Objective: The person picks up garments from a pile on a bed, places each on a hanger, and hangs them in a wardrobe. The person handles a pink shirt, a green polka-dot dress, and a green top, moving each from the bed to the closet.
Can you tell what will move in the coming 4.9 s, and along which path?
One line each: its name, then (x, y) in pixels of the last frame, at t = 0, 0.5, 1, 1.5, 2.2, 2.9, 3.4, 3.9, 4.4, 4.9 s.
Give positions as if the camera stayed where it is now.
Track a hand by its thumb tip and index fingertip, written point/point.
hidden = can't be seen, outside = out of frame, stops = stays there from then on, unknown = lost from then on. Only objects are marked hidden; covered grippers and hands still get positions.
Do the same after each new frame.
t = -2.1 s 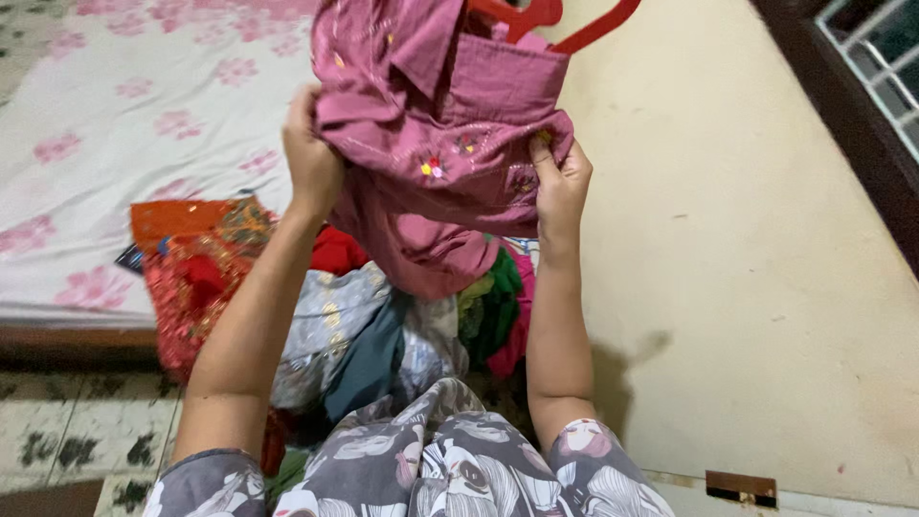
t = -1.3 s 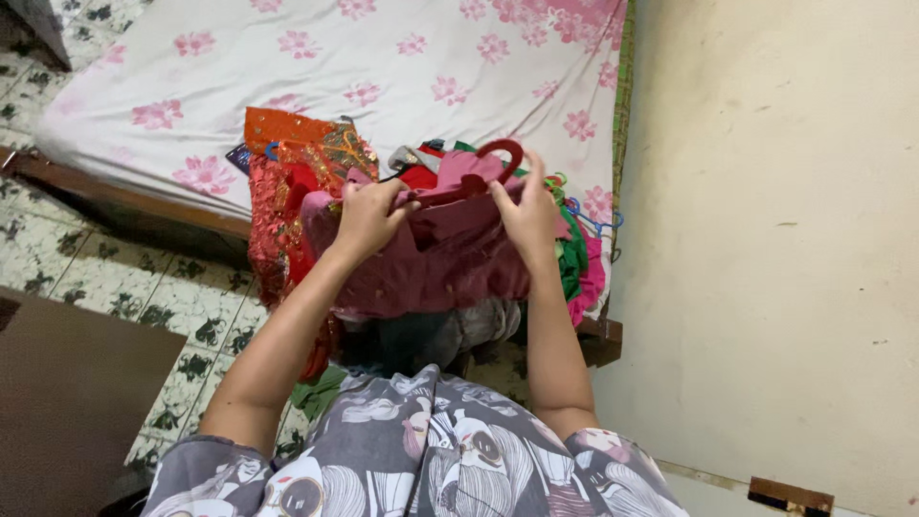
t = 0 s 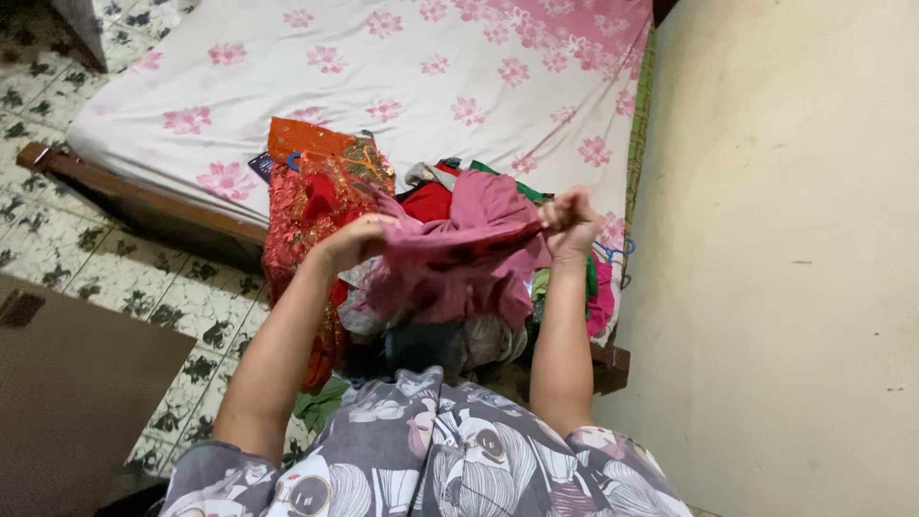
pink embroidered shirt: (459, 258) (465, 276) (467, 257) (455, 272) (441, 267) (447, 255) (435, 264) (437, 258) (422, 264) (430, 267)
dark red plastic hanger: (474, 247) (509, 177) (452, 161) (452, 229) (490, 210) (462, 224) (484, 220) (465, 217) (456, 204) (413, 202)
left hand: (398, 232)/(410, 234) (445, 248)/(438, 232) (449, 228)/(449, 247) (423, 242)/(433, 236) (391, 202)/(394, 215) (425, 171)/(423, 173) (385, 178)/(384, 192) (435, 214)/(422, 202) (421, 189)/(416, 186) (373, 202)/(370, 194)
right hand: (591, 190)/(568, 202) (622, 198)/(602, 199) (567, 185)/(551, 153) (559, 203)/(573, 190) (525, 204)/(525, 206) (491, 228)/(492, 224) (520, 226)/(522, 226) (484, 235)/(474, 234) (458, 240)/(486, 225) (512, 219)/(505, 218)

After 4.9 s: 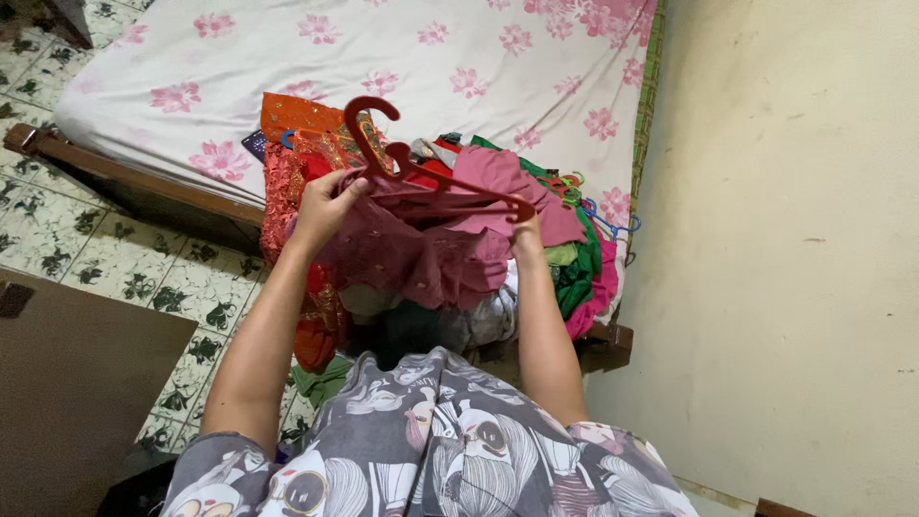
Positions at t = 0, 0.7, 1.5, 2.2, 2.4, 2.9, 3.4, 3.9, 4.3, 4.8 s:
pink embroidered shirt: (428, 247) (432, 248) (442, 248) (451, 249) (444, 238) (456, 198) (495, 119) (513, 132) (483, 110) (470, 196)
dark red plastic hanger: (409, 180) (420, 196) (439, 191) (467, 193) (449, 172) (483, 97) (657, 11) (672, 26) (623, 51) (537, 80)
left hand: (365, 181)/(362, 172) (372, 194)/(363, 189) (393, 202)/(390, 198) (420, 200)/(412, 200) (409, 179)/(397, 175) (415, 126)/(376, 67) (364, 93)/(372, 87) (457, 206)/(458, 184) (365, 61)/(378, 45) (411, 175)/(385, 181)
right hand: (513, 195)/(507, 195) (526, 194)/(523, 200) (538, 189)/(540, 204) (574, 169)/(571, 177) (533, 185)/(534, 178) (542, 144)/(526, 111) (654, 42)/(649, 36) (642, 85)/(639, 67) (601, 109)/(623, 82) (565, 135)/(564, 118)

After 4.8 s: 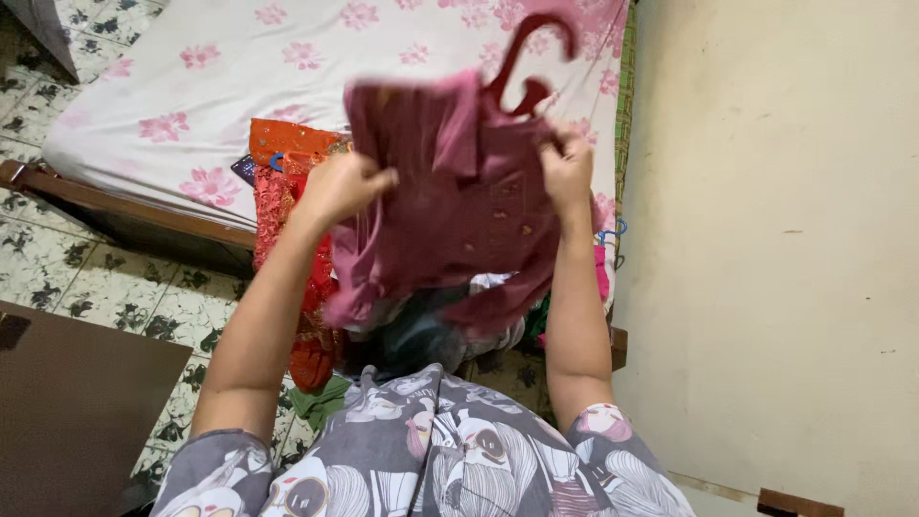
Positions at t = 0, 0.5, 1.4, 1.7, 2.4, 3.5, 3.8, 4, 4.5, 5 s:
pink embroidered shirt: (452, 201) (440, 224) (421, 233) (418, 234) (305, 193) outside outside outside outside outside
dark red plastic hanger: (510, 86) (448, 118) (465, 148) (461, 149) (298, 9) outside outside outside outside outside
left hand: (394, 183)/(369, 190) (401, 153)/(402, 142) (413, 167)/(413, 164) (411, 179)/(403, 172) (226, 103)/(231, 100) outside outside outside outside outside
right hand: (540, 137)/(538, 122) (532, 167)/(520, 158) (486, 114)/(481, 114) (477, 103)/(472, 101) (346, 98)/(383, 35) outside outside outside outside outside

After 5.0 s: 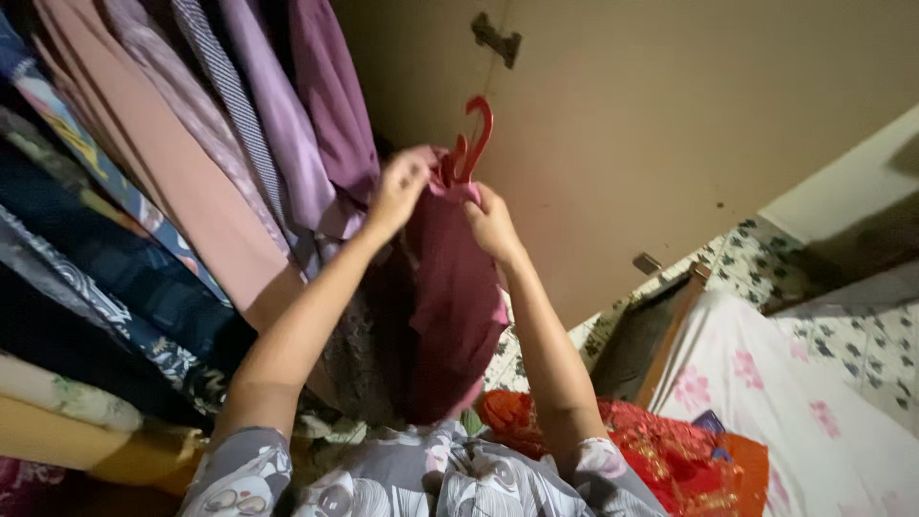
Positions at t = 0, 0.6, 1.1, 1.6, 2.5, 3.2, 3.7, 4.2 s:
pink embroidered shirt: (452, 287) (401, 118) (372, 92) (360, 150) (317, 374) stops
dark red plastic hanger: (465, 155) outside hidden hidden hidden hidden hidden hidden
left hand: (427, 169)/(425, 165) outside outside (317, 21)/outside (524, 346)/(531, 353) outside outside outside
right hand: (465, 205)/(455, 193) outside outside outside (534, 329)/(518, 335) outside outside outside

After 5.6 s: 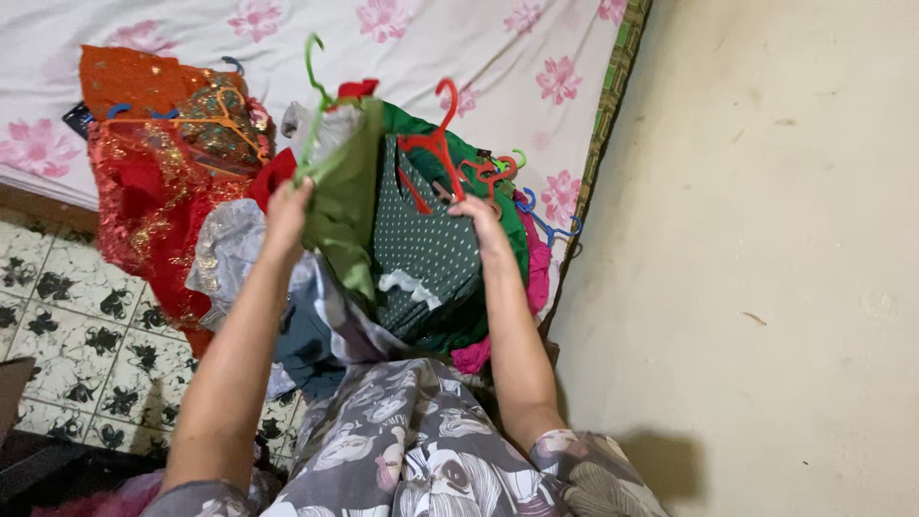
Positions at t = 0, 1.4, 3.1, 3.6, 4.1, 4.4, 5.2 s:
green polka-dot dress: (424, 244) (537, 194) (357, 134) (342, 216) (321, 247) stops
bright red plastic hanger: (435, 148) (657, 78) (585, 76) (264, 188) (248, 249) (269, 258) (258, 278)
light green top: (345, 194) (413, 269) stops
lime green hanger: (316, 115) (417, 187) stops
left hand: (307, 178)/(316, 180) (438, 177)/(444, 170) (199, 71)/(167, 20) (308, 233)/(307, 203) (269, 284)/(285, 262) (288, 278)/(292, 272) (280, 297)/(277, 300)
right hand: (455, 209)/(450, 202) (656, 203)/(643, 185) (512, 170)/(556, 122) (307, 299)/(317, 270) (322, 259)/(323, 249) (295, 272)/(297, 266) (298, 288)/(300, 287)

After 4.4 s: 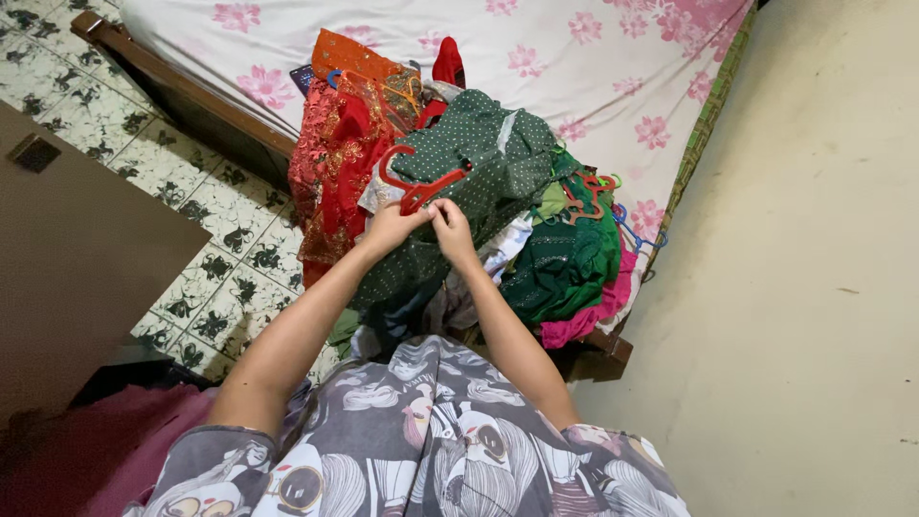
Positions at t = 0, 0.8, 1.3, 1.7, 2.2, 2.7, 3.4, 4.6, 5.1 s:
green polka-dot dress: (452, 194) (451, 191) (456, 188) (458, 190) (468, 178) (474, 184) (477, 189) (476, 159) (475, 166)
bright red plastic hanger: (416, 191) (415, 195) (416, 197) (410, 197) (433, 171) (496, 162) (521, 142) (555, 142) (548, 123)
left hand: (426, 211)/(424, 212) (425, 215)/(416, 222) (422, 213)/(418, 219) (415, 209)/(410, 221) (438, 210)/(436, 191) (435, 155)/(399, 114) (420, 108)/(412, 111) (523, 151)/(516, 153) (498, 116)/(499, 132)
right hand: (431, 208)/(430, 207) (429, 222)/(428, 224) (423, 227)/(420, 230) (444, 243)/(448, 247) (434, 225)/(453, 196) (504, 172)/(496, 166) (550, 157)/(542, 149) (581, 160)/(571, 149) (553, 145)/(546, 138)

